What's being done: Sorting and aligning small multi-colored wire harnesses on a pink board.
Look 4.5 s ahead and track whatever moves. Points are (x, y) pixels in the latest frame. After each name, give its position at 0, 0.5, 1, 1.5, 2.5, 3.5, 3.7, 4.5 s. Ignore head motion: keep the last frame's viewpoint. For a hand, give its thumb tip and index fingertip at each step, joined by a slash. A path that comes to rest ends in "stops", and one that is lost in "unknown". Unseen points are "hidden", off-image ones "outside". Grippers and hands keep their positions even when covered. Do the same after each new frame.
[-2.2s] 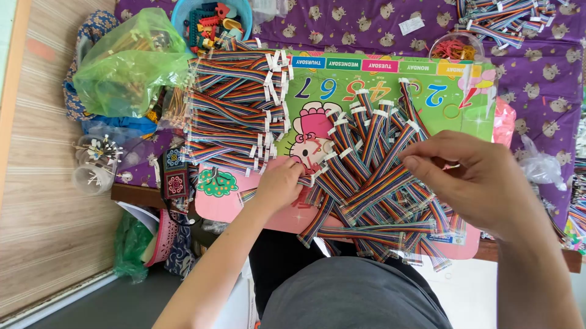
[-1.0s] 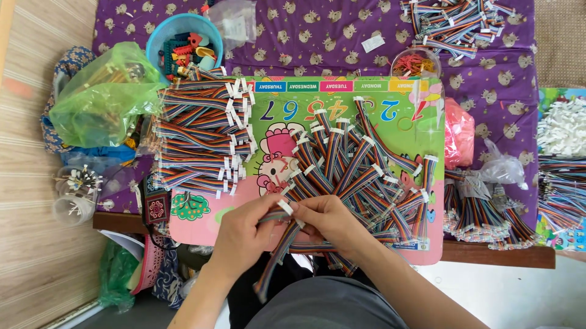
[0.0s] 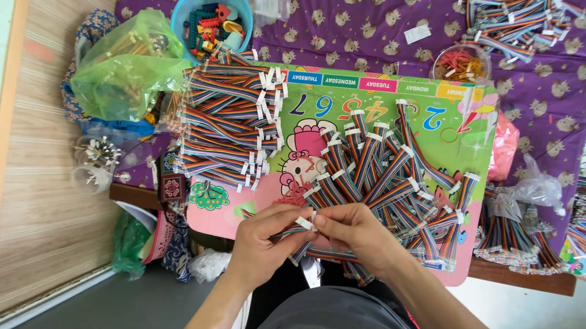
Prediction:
rainbow wire harness with white connector: (277, 234) (265, 232) (277, 236) (208, 196) stops
rainbow wire harness with white connector: (279, 219) (274, 223) (278, 230) (208, 194) hidden hidden hidden hidden
rainbow wire harness with white connector: hidden hidden hidden hidden (293, 295) (265, 170) (280, 163) (299, 236)
left hand: (314, 234)/(312, 212) (288, 236)/(300, 213) (303, 248)/(310, 230) (241, 201)/(243, 192) (289, 299)/(319, 287) (285, 175)/(286, 167) (292, 169)/(295, 165) (330, 235)/(343, 226)
right hand: (314, 222)/(307, 229) (315, 227)/(308, 221) (308, 241)/(299, 231) (296, 279)/(305, 279) (316, 281)/(324, 302) (380, 272)/(375, 260) (369, 272)/(363, 267) (342, 227)/(329, 227)

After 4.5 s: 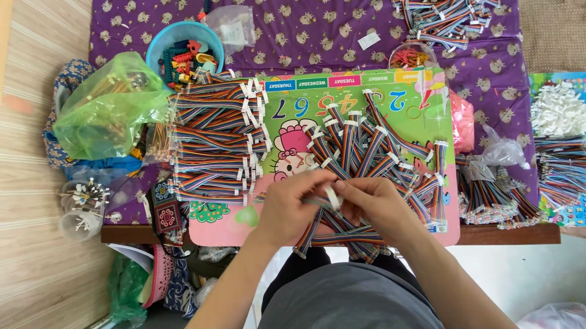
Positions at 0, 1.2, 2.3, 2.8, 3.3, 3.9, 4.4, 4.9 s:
rainbow wire harness with white connector: (302, 198) (283, 228) (272, 222) (206, 200) hidden hidden hidden hidden
rainbow wire harness with white connector: (337, 215) (281, 209) (273, 216) (206, 195) hidden hidden hidden hidden
rainbow wire harness with white connector: hidden hidden hidden hidden (256, 204) (266, 190) (287, 212) (283, 209)
rainbow wire harness with white connector: hidden hidden hidden hidden (322, 206) (322, 164) (287, 192) (272, 188)
left hand: (329, 192)/(338, 180) (315, 227)/(323, 209) (297, 222)/(302, 210) (237, 198)/(234, 184) (281, 194)/(278, 189) (284, 187)/(282, 185) (304, 218)/(314, 194) (306, 214)/(319, 194)
right hand: (338, 186)/(326, 192) (325, 216)/(313, 213) (316, 223)/(308, 223) (306, 200)/(302, 183) (311, 186)/(304, 179) (346, 188)/(342, 181) (317, 202)/(313, 200) (324, 205)/(317, 201)

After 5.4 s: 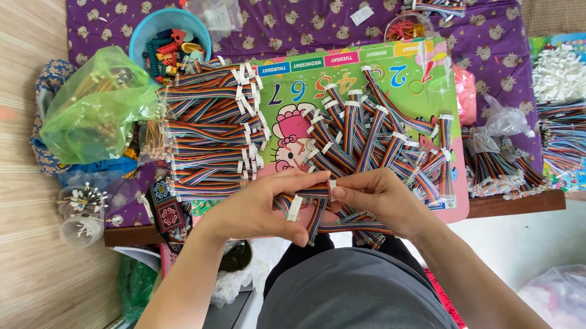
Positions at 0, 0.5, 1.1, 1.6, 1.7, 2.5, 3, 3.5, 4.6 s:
rainbow wire harness with white connector: (277, 202) (291, 194) (197, 166) hidden hidden hidden hidden hidden hidden
rainbow wire harness with white connector: (293, 190) (292, 187) (197, 160) hidden hidden hidden hidden hidden hidden
rainbow wire harness with white connector: hidden hidden hidden (263, 166) (261, 163) (306, 181) (297, 191) (295, 198) (297, 199)
rainbow wire harness with white connector: hidden (404, 184) (380, 178) (385, 168) (389, 173) (337, 176) (311, 182) (299, 186) (302, 188)
left hand: (308, 246)/(325, 175) (322, 194)/(327, 176) (229, 156)/(228, 145) (278, 156)/(285, 145) (278, 154)/(283, 147) (326, 174)/(338, 159) (321, 189)/(332, 169) (326, 195)/(333, 171) (325, 198)/(336, 173)
right hand: (332, 193)/(320, 186) (330, 191)/(317, 187) (395, 138)/(397, 138) (405, 136)/(400, 135) (412, 141)/(399, 138) (338, 167)/(333, 162) (340, 182)/(339, 154) (338, 182)/(327, 186) (339, 185)/(325, 186)

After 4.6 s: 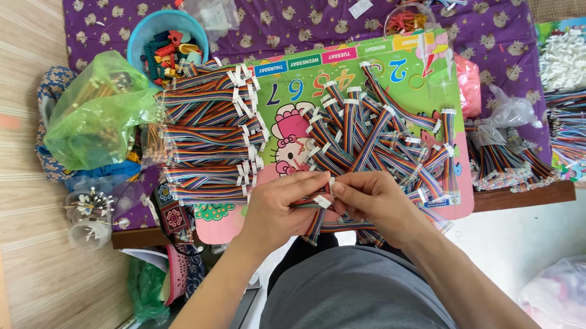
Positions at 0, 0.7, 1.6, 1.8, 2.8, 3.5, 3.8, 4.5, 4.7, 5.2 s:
rainbow wire harness with white connector: (298, 192) (294, 187) (294, 186) (286, 191) hidden hidden hidden hidden hidden hidden
rainbow wire harness with white connector: hidden hidden hidden hidden (270, 163) (312, 182) (304, 185) (297, 182) (298, 185) (202, 173)
rainbow wire harness with white connector: hidden hidden hidden hidden (374, 150) (313, 202) (312, 176) (301, 177) (299, 178) (203, 168)
left hand: (322, 201)/(331, 176) (321, 198)/(330, 172) (325, 192)/(329, 175) (317, 196)/(321, 182) (288, 150)/(291, 146) (329, 184)/(343, 163) (323, 189)/(337, 168) (324, 192)/(333, 166) (329, 192)/(335, 173) (234, 165)/(235, 155)
right hand: (336, 188)/(322, 188) (333, 184)/(321, 193) (331, 190)/(317, 193) (324, 199)/(317, 205) (401, 114)/(393, 115) (342, 172)/(334, 166) (343, 177)/(344, 149) (344, 179)/(332, 178) (339, 185)/(328, 185) (442, 111)/(448, 106)

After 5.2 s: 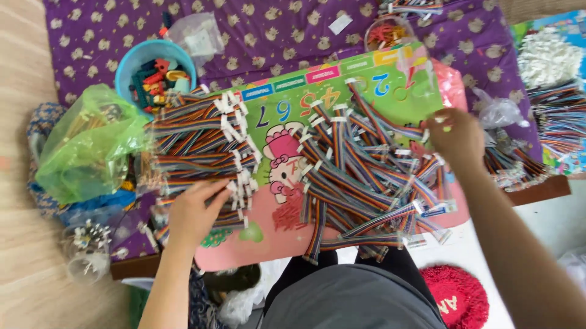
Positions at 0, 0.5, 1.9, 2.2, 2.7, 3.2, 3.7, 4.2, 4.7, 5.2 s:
rainbow wire harness with white connector: hidden (266, 181) (307, 208) (307, 213) (306, 228) (300, 219) (192, 197) hidden hidden hidden
rainbow wire harness with white connector: (441, 160) (449, 163) (330, 211) (302, 205) (309, 214) (303, 215) (190, 190) hidden hidden hidden
rainbow wire harness with white connector: hidden hidden hidden hidden hidden hidden hidden (269, 156) (272, 159) (313, 224)
rainbow wire harness with white connector: (366, 105) (366, 105) (366, 105) (366, 105) (366, 105) (366, 105) (368, 104) (388, 111) (426, 54) (312, 178)
left hand: (228, 192)/(228, 181) (285, 166)/(289, 163) (325, 214)/(333, 188) (335, 216)/(342, 193) (347, 248)/(346, 201) (334, 221)/(338, 201) (231, 185)/(228, 174) (288, 155)/(286, 145) (294, 156)/(294, 139) (341, 198)/(350, 196)
right hand: (429, 122)/(435, 116) (438, 126)/(444, 116) (339, 197)/(334, 191) (343, 205)/(343, 180) (345, 210)/(334, 206) (341, 216)/(328, 211) (360, 101)/(362, 104) (364, 76)/(366, 68) (459, 97)/(452, 93) (347, 183)/(337, 185)

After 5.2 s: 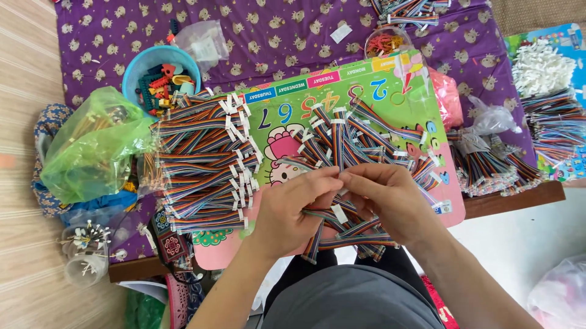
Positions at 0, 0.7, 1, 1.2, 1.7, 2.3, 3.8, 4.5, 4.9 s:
rainbow wire harness with white connector: (311, 215) (300, 214) (299, 213) (299, 211) (300, 209) (206, 187) hidden hidden hidden
rainbow wire harness with white connector: (311, 172) (286, 193) (297, 198) (294, 197) (301, 204) (206, 181) hidden hidden hidden
rainbow wire harness with white connector: hidden hidden hidden hidden hidden hidden (312, 207) (298, 211) (299, 211)
rainbow wire harness with white connector: (386, 126) (386, 126) (386, 126) (386, 126) (386, 126) (386, 126) (328, 186) (293, 193) (301, 198)
left hand: (338, 191)/(347, 188) (324, 221)/(334, 198) (321, 215)/(337, 196) (326, 215)/(339, 196) (331, 218)/(336, 197) (242, 174)/(242, 164) (330, 187)/(342, 180) (324, 214)/(331, 186) (336, 212)/(339, 188)
right hand: (344, 178)/(335, 181) (337, 215)/(335, 170) (339, 210)/(331, 202) (341, 206)/(331, 196) (342, 214)/(332, 202) (418, 134)/(414, 129) (338, 179)/(328, 184) (338, 193)/(338, 182) (337, 202)/(327, 197)

